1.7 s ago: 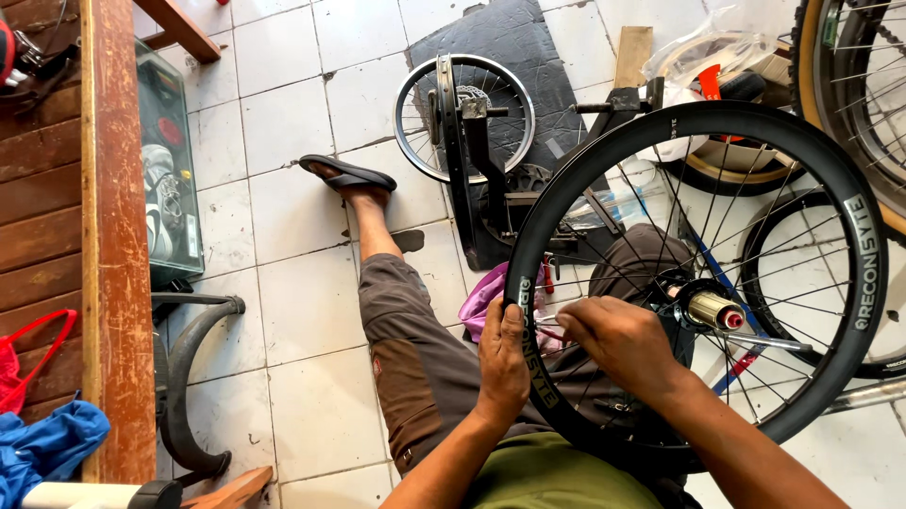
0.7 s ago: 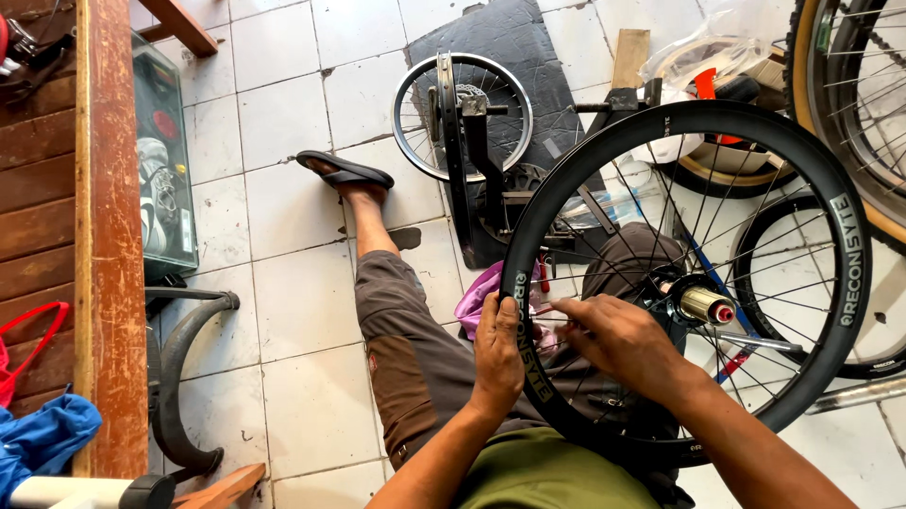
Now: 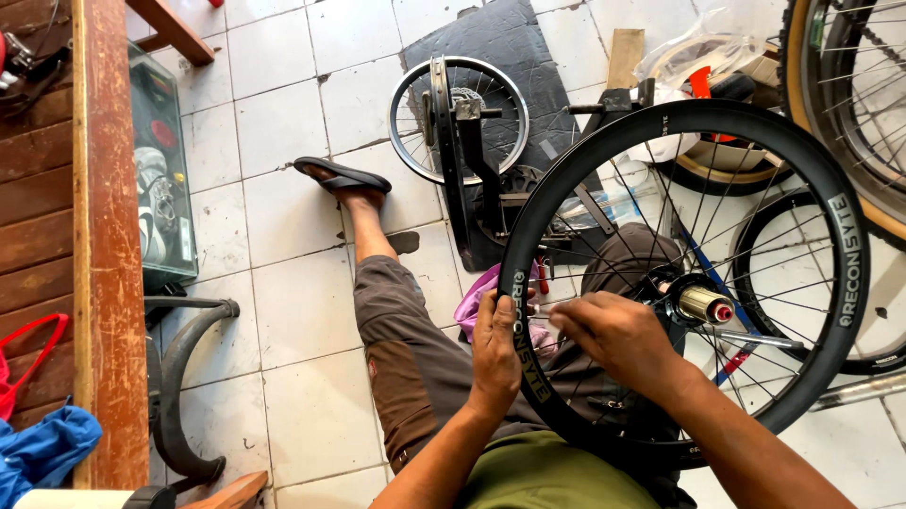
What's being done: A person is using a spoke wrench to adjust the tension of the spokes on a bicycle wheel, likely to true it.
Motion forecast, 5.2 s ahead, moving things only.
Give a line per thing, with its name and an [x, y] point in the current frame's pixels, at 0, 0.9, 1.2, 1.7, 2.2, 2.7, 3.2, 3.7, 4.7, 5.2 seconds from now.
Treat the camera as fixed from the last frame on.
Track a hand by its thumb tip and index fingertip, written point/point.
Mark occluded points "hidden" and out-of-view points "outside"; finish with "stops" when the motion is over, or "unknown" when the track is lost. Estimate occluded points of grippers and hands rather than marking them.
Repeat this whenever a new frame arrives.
black Reconsyte bicycle wheel: [684, 283] [662, 292] [660, 291] [697, 286] [711, 301] [723, 302] [694, 294] [693, 306] [728, 310] [720, 306]
small metal spoke wrench: [545, 317] [598, 224] [591, 226] [577, 247] [598, 263] [592, 225] [555, 231] [540, 242] [577, 253] [573, 259]
left hand: [503, 296]/[525, 291] [577, 218]/[570, 217] [573, 225]/[580, 220] [545, 176]/[551, 179] [559, 191]/[557, 173] [570, 214]/[573, 198] [536, 214]/[537, 201] [525, 224]/[529, 213] [565, 252]/[564, 242] [555, 250]/[560, 248]
right hand: [553, 319]/[553, 312] [611, 229]/[603, 241] [609, 232]/[597, 239] [593, 258]/[601, 263] [613, 271]/[607, 264] [600, 234]/[600, 214] [560, 236]/[563, 224] [550, 256]/[548, 241] [592, 260]/[594, 240] [588, 275]/[591, 256]

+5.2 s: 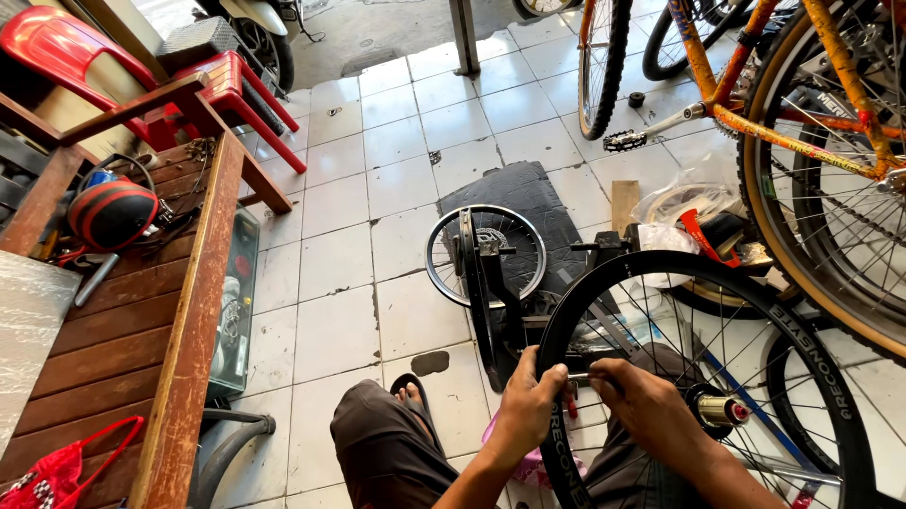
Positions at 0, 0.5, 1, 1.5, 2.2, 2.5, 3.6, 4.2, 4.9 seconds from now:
small metal spoke wrench: [580, 375] [586, 377] [582, 376] [587, 379] [589, 380] [590, 386] [593, 387] [591, 377] [598, 384]
left hand: [559, 364]/[564, 363] [566, 366]/[569, 364] [553, 353]/[548, 344] [550, 355]/[556, 348] [551, 355]/[562, 356] [549, 354]/[561, 356] [576, 370]/[574, 361] stops

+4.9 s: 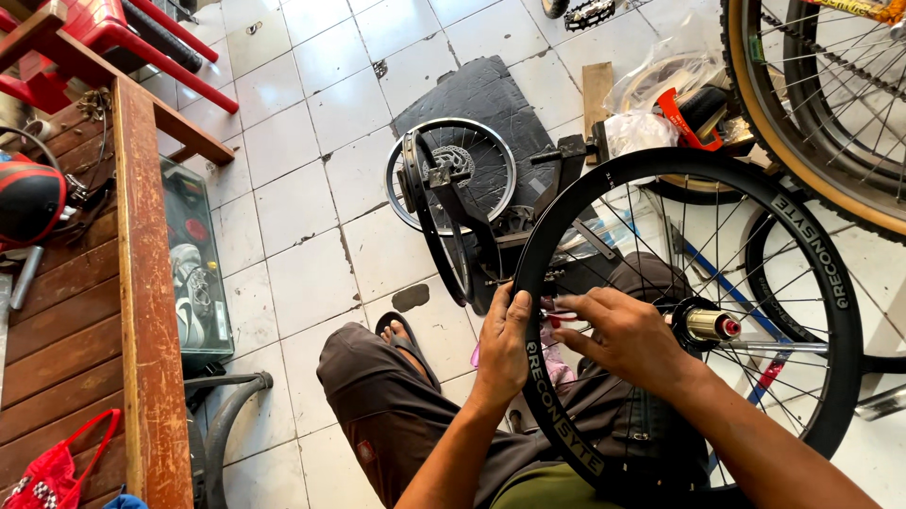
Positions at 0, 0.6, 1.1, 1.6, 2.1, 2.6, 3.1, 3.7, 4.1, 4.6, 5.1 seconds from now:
black Reconsyte bicycle wheel: [688, 329] [690, 328] [687, 332] [662, 335] [639, 330] [631, 328] [611, 329] [611, 338] [632, 337] stops
small metal spoke wrench: [561, 314] [558, 307] [556, 306] [585, 282] [572, 256] [565, 247] [563, 248] [560, 263] [514, 343] [539, 351] [531, 328]
left hand: [522, 293]/[531, 286] [521, 290]/[532, 286] [522, 291]/[532, 287] [547, 249]/[559, 248] [533, 265]/[536, 243] [545, 240]/[538, 226] [548, 240]/[546, 240] [547, 258]/[544, 256] [476, 251]/[485, 248] [498, 297]/[491, 275] [525, 324]/[495, 288]
right hand: [556, 329]/[555, 303] [568, 308]/[559, 296] [566, 312]/[562, 300] [591, 287]/[588, 278] [583, 261]/[577, 253] [572, 245]/[568, 242] [568, 248]/[567, 249] [565, 267]/[566, 264] [523, 332]/[517, 328] [550, 352]/[543, 341] [532, 328]/[535, 332]

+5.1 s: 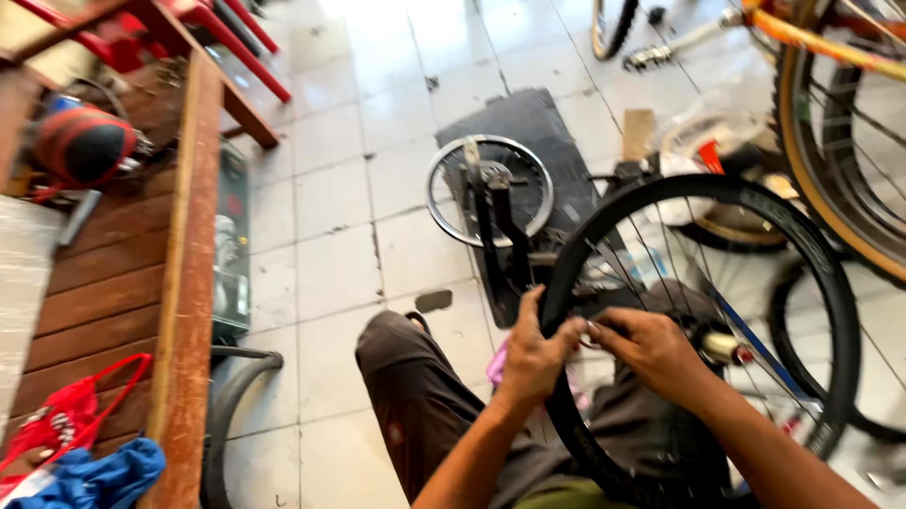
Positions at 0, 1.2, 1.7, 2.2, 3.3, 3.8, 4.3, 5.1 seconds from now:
black Reconsyte bicycle wheel: [698, 346] [703, 342] [703, 345] [703, 340] [695, 333] [685, 330] stops
small metal spoke wrench: [589, 331] [585, 333] [586, 330] [585, 340] [561, 338] stops
left hand: [588, 325]/[558, 290] [570, 313]/[550, 288] [569, 318]/[551, 293] [562, 316]/[549, 307] [529, 326]/[537, 318] stops
right hand: [592, 330]/[591, 336] [577, 339]/[582, 314] [579, 347]/[580, 318] [578, 350]/[582, 335] [568, 341]/[567, 327] [562, 357]/[555, 327] [550, 360]/[548, 331] [551, 358]/[552, 328]

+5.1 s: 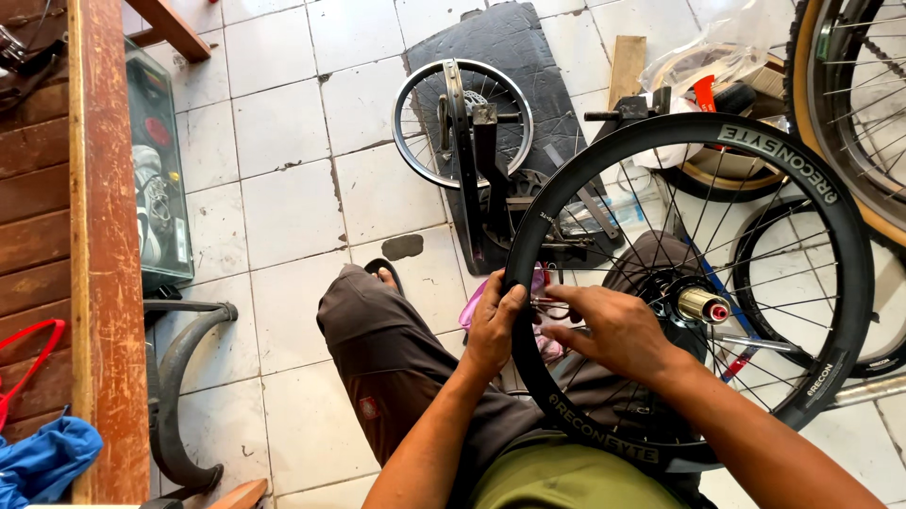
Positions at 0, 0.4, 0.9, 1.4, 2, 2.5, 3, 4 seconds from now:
right hand: [543, 324]/[545, 291] [549, 311]/[550, 306] [547, 324]/[546, 293] [561, 304]/[554, 294] [553, 300]/[555, 299] [557, 299]/[556, 294] [553, 305]/[550, 300] [543, 324]/[544, 291]

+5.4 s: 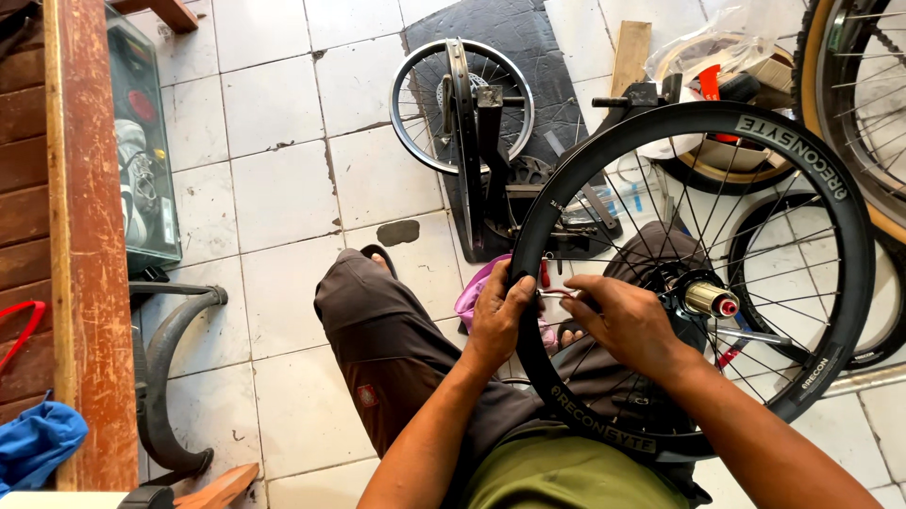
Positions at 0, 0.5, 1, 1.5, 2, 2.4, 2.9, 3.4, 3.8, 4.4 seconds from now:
right hand: [568, 302]/[564, 282] [562, 308]/[560, 284] [552, 321]/[552, 285] [557, 315]/[555, 283] [551, 311]/[551, 281] [572, 312]/[571, 285] [567, 314]/[564, 286] [550, 308]/[545, 296] stops

